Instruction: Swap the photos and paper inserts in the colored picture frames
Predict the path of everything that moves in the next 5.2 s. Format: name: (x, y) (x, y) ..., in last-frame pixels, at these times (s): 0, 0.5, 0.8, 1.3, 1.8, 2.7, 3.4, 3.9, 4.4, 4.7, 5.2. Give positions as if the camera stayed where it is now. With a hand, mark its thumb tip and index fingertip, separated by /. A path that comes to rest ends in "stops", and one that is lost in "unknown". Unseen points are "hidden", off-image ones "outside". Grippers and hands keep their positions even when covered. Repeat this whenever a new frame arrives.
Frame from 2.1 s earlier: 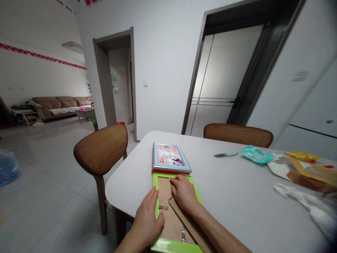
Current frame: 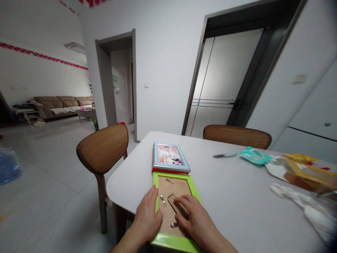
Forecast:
green picture frame: (177, 207) (183, 208) (180, 207) (188, 210) (188, 207) (187, 210) (190, 211) (190, 211) (187, 210) stops
brown backing board of green frame: (176, 205) (169, 199) (132, 193) stops
blue girl photo with beige paper insert: hidden hidden (180, 207) (187, 210) (185, 204) (155, 204) (156, 201) (174, 195) (197, 209) (191, 208) (192, 209)
left hand: (157, 211)/(157, 189) (158, 191)/(158, 183) (126, 185)/(127, 181) (138, 189)/(135, 176) (217, 249)/(212, 207) (137, 221)/(137, 199) (152, 223)/(166, 207) (164, 204)/(162, 191) (175, 239)/(174, 207) outside/(182, 220) outside/(185, 224)
right hand: (180, 214)/(175, 203) (176, 205)/(171, 194) (193, 200)/(195, 189) (205, 201)/(199, 186) (202, 192)/(197, 178) (206, 202)/(206, 192) (189, 203)/(185, 193) (188, 192)/(181, 184) (204, 199)/(194, 185) (200, 196)/(189, 185) (200, 192)/(191, 190)

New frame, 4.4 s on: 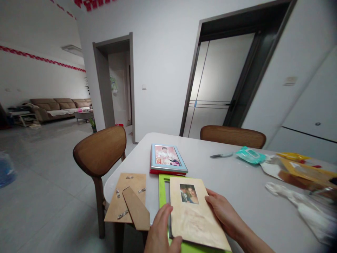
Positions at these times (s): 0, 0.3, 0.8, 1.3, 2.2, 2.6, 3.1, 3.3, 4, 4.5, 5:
green picture frame: (184, 211) (184, 211) (183, 212) (182, 210) (184, 209) (184, 209) (181, 209) (180, 208) (180, 210) (178, 212) (177, 209)
brown backing board of green frame: (128, 198) (128, 198) (128, 198) (128, 198) (128, 197) (171, 208) (181, 207) (180, 207) (180, 206) (176, 210) (174, 205)
blue girl photo with beige paper insert: (194, 209) (189, 209) (189, 210) (185, 209) (183, 209) (183, 209) hidden hidden hidden hidden hidden
left hand: (173, 241)/(171, 208) outside/(180, 221) outside/(182, 225) (178, 243)/(184, 228) (112, 215)/(121, 198) (165, 238)/(169, 216) outside/(182, 227) outside/(177, 231) outside/(173, 238) outside/(172, 237) outside/(169, 241)
right hand: (201, 200)/(192, 185) (197, 196)/(186, 186) (197, 192)/(189, 191) (192, 194)/(195, 196) (134, 220)/(134, 201) (196, 236)/(185, 213) (203, 235)/(193, 219) (203, 240)/(192, 224) (197, 206)/(190, 206) (187, 204)/(181, 200) (164, 208)/(162, 208)

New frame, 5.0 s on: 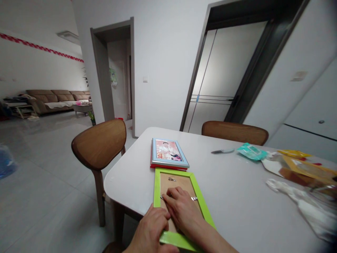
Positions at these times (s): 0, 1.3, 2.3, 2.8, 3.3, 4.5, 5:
green picture frame: (180, 204) (179, 203) (178, 203) (201, 201) (235, 198) (240, 200) (240, 200)
light blue picture frame: (170, 153) (170, 153) (170, 153) (170, 153) (170, 153) (170, 152) (193, 177)
pink portrait photo with beige paper insert: (169, 151) (169, 151) (169, 151) (169, 151) (169, 151) (170, 151) (189, 179)
right hand: (165, 203)/(163, 202) (185, 232)/(180, 236) (173, 172)/(175, 174) (218, 190)/(211, 191) unknown

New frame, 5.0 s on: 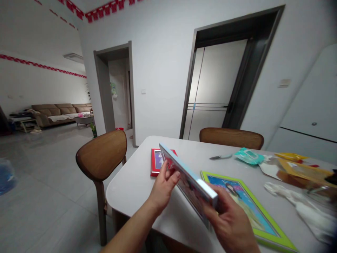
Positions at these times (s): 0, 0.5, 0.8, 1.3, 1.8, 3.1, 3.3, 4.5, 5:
light blue picture frame: (187, 181) (179, 217) (175, 217) (175, 214) hidden (173, 211) (172, 212) (175, 210) (179, 201)
brown backing board of blue frame: hidden (180, 217) (175, 216) (174, 210) hidden (170, 208) (169, 208) (134, 198) (129, 199)
pink portrait photo with beige paper insert: (184, 184) hidden hidden hidden hidden hidden hidden (176, 210) (179, 202)
left hand: (179, 172)/(170, 160) (166, 210)/(163, 188) (153, 210)/(152, 188) (154, 211)/(153, 190) unknown
right hand: (201, 198)/(200, 193) outside/(163, 252) (158, 251)/(156, 247) (190, 205)/(185, 202) (177, 193)/(173, 191) (167, 213)/(162, 210) (178, 238)/(172, 235) (189, 199)/(188, 189) (199, 195)/(197, 186)

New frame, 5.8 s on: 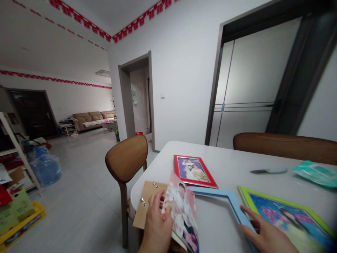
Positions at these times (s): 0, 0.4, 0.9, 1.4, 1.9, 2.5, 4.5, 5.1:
light blue picture frame: (219, 225) (215, 234) (214, 231) (214, 231) (212, 229) (212, 227) (216, 228) (214, 230)
brown backing board of blue frame: (150, 207) (150, 207) (150, 207) (150, 207) (150, 207) (150, 207) (217, 223) (215, 225)
pink portrait photo with beige paper insert: (180, 213) (178, 216) (178, 216) (175, 190) (230, 231) (220, 227) hidden hidden
left hand: (168, 209)/(165, 191) (161, 220)/(158, 205) (172, 252)/(182, 221) (168, 203)/(169, 195) (195, 242)/(189, 215) outside/(207, 237) outside/(217, 249) outside
right hand: (240, 220)/(238, 205) (239, 227)/(235, 217) (202, 217)/(198, 204) (203, 206)/(195, 203) (242, 218)/(226, 205) (226, 210)/(217, 200) outside/(232, 246) (239, 234)/(229, 226)

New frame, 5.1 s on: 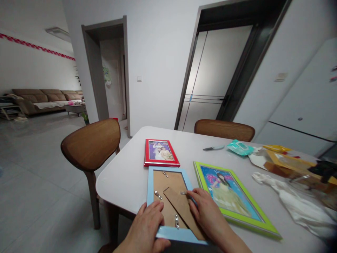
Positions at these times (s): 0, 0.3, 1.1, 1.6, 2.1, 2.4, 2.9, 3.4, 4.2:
left hand: (164, 250)/(165, 229) (164, 248)/(164, 229) (165, 247)/(164, 226) (165, 247)/(164, 229) (165, 248)/(163, 229) (164, 246)/(162, 230) (164, 247)/(162, 230) (161, 249)/(162, 229) (168, 242)/(166, 221)
right hand: (190, 199)/(184, 194) (187, 189)/(182, 191) (177, 191)/(173, 189) (157, 196)/(155, 202) (162, 199)/(158, 202) (175, 223)/(171, 228) (174, 224)/(172, 229) (167, 175)/(166, 178) (176, 169)/(174, 170)

